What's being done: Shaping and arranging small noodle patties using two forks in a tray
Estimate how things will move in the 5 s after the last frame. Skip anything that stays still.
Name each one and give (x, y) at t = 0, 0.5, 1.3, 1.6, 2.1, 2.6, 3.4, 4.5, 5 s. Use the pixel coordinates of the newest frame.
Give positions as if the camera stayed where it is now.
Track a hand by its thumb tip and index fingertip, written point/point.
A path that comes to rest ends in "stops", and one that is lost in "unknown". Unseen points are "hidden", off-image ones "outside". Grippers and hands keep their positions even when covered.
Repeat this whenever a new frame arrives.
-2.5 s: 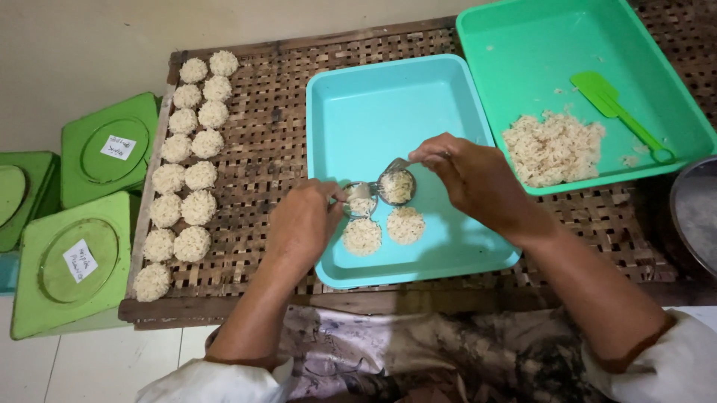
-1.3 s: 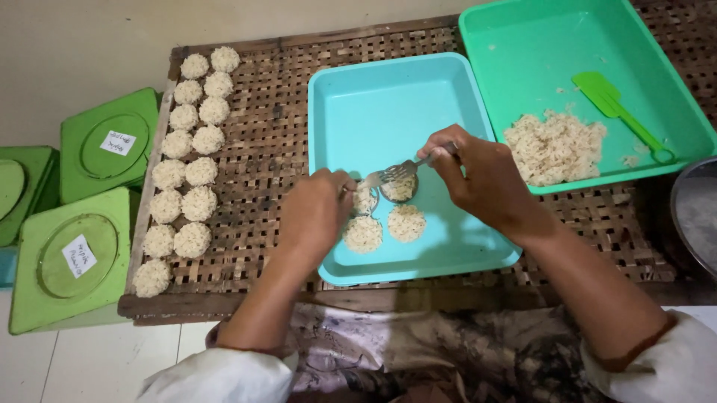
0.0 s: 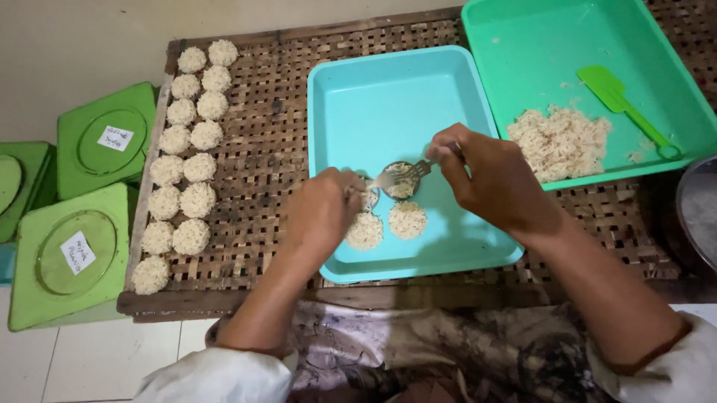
metal fork: (432, 161) (433, 155) (434, 158) (452, 152) (439, 160) (438, 159) (436, 152) (436, 158) (441, 158)
right hand: (438, 147)/(432, 151) (447, 139)/(443, 143) (449, 139)/(444, 144) (462, 130)/(456, 137) (450, 142)/(444, 147) (452, 142)/(446, 146) (448, 135)/(444, 139) (452, 139)/(449, 143) (461, 132)/(451, 138)

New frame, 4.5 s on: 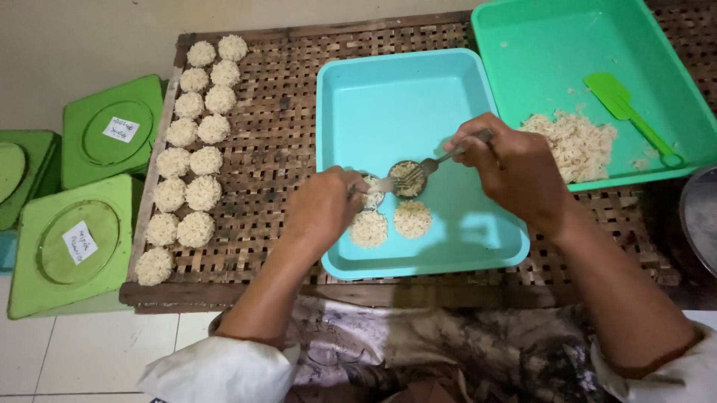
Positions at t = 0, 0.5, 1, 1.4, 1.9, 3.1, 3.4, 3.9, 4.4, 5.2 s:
metal fork: (362, 189) (359, 190) (362, 189) (357, 189) (355, 187) (353, 188) (356, 193) (353, 188) (351, 187) (329, 178)
metal fork: (446, 157) (451, 157) (447, 160) (449, 158) (443, 164) (443, 166) (433, 171) (442, 156) (442, 155) (439, 142)
left hand: (355, 198)/(361, 195) (351, 200)/(359, 199) (353, 199)/(360, 197) (351, 196)/(357, 195) (344, 198)/(351, 196) (344, 196)/(352, 196) (350, 200)/(355, 199) (344, 198)/(352, 196) (343, 196)/(350, 193) (317, 186)/(322, 188)
right hand: (463, 138)/(460, 142) (473, 132)/(462, 138) (460, 140)/(454, 145) (466, 141)/(460, 145) (449, 147)/(447, 151) (453, 150)/(450, 155) (442, 158)/(440, 161) (454, 141)/(452, 146) (450, 139)/(449, 145) (466, 118)/(452, 125)

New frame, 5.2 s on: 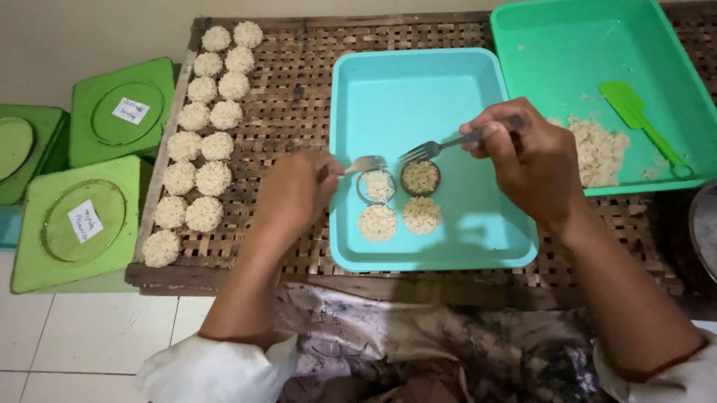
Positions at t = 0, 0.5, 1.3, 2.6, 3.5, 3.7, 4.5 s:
metal fork: (344, 171) (331, 186) (337, 182) (345, 183) (343, 181) (343, 181) (350, 182)
metal fork: (459, 140) (414, 146) (423, 150) (434, 150) (423, 150) (417, 154) (428, 155)
left hand: (332, 179)/(337, 181) (322, 193)/(321, 197) (324, 192)/(330, 194) (333, 188)/(340, 188) (328, 188)/(335, 189) (327, 189)/(334, 188) (336, 189)/(343, 191)
right hand: (489, 117)/(474, 124) (432, 126)/(423, 131) (438, 140)/(432, 142) (466, 125)/(458, 129) (442, 139)/(436, 143) (437, 143)/(431, 148) (449, 139)/(441, 144)

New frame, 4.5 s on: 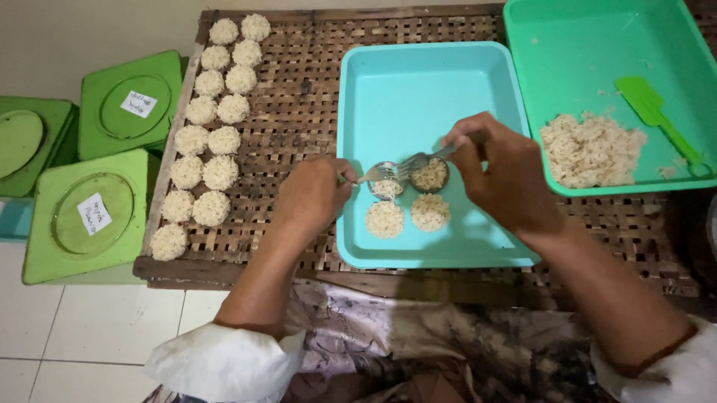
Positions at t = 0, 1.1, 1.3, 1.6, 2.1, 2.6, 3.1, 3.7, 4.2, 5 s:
metal fork: (357, 180) (338, 176) (344, 176) (346, 176) (348, 177) (348, 174) (337, 170) (339, 182) (349, 177) (348, 174)
left hand: (343, 187)/(350, 189) (322, 180)/(326, 190) (331, 182)/(338, 186) (332, 184)/(338, 185) (333, 185)/(341, 186) (334, 181)/(341, 182) (323, 182)/(332, 184) (325, 189)/(333, 188) (336, 181)/(345, 182) (335, 178)/(341, 183)
right hand: (459, 138)/(451, 143) (456, 136)/(448, 143) (457, 128)/(447, 133) (445, 143)/(438, 148) (443, 140)/(437, 148) (442, 142)/(436, 146) (455, 134)/(445, 140) (450, 131)/(440, 137) (445, 138)/(436, 143) (455, 133)/(450, 137)

